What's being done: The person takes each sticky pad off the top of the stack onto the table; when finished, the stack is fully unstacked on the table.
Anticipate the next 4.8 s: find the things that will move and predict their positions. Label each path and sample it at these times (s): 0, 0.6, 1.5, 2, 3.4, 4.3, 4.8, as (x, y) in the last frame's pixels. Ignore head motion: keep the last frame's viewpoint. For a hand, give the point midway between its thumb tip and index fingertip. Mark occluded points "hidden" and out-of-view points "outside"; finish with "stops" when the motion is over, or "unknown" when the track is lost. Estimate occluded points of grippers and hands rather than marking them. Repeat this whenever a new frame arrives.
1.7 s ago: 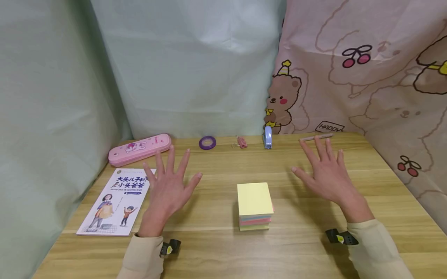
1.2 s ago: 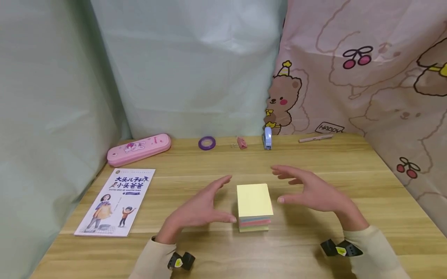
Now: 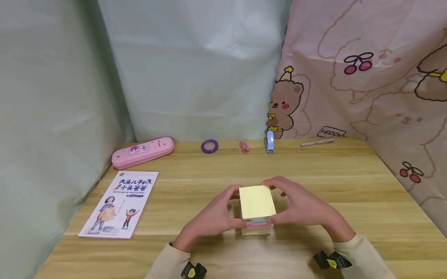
yellow sticky pad: (257, 201) (252, 164) (219, 160) (212, 166) (207, 169) stops
right hand: (256, 203) (252, 166) (219, 159) (212, 165) (207, 170) (235, 155) (263, 186)

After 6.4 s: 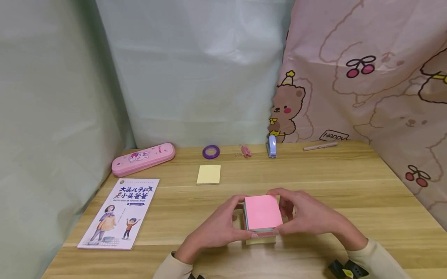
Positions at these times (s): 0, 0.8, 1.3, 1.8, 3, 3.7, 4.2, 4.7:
pink sticky pad: (263, 212) (268, 183) (262, 172) (254, 170) (240, 173) stops
right hand: (263, 215) (267, 187) (261, 174) (253, 171) (238, 174) (238, 173) (238, 174) (240, 170)

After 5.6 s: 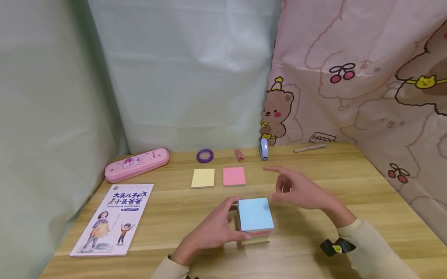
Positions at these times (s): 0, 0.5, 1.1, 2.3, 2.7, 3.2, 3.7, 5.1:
blue sticky pad: (256, 214) (256, 214) (256, 214) (256, 214) (257, 212) (263, 197) (269, 172) (260, 173)
right hand: (258, 184) (255, 213) (253, 217) (254, 216) (254, 213) (262, 198) (268, 173) (258, 174)

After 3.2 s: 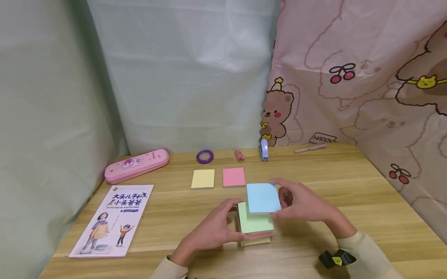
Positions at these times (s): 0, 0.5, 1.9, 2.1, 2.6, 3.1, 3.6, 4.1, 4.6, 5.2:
blue sticky pad: (263, 198) (269, 172) (260, 174) stops
right hand: (262, 199) (268, 174) (258, 174) (258, 174) (258, 173) (256, 175) (254, 209) (252, 221) stops

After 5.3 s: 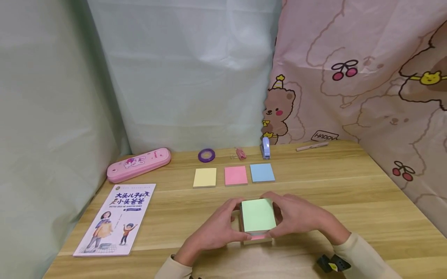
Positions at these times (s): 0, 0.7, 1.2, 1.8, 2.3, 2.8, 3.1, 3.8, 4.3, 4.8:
green sticky pad: (258, 215) (260, 215) (269, 202) (280, 182) (294, 163) (292, 168) (291, 171) stops
right hand: (255, 219) (257, 219) (267, 204) (278, 183) (292, 163) (291, 167) (289, 170) (288, 171) (288, 170) (285, 164)

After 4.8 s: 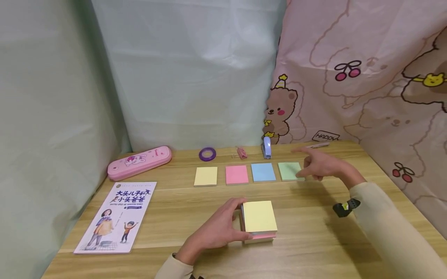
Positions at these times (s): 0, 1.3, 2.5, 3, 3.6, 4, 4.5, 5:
yellow sticky pad: (260, 216) (259, 217) (259, 218) (260, 218) (278, 196) (300, 188) (301, 196) (300, 196)
right hand: (287, 164) (256, 222) (257, 223) (257, 222) (275, 203) (297, 192) (297, 198) (296, 198)

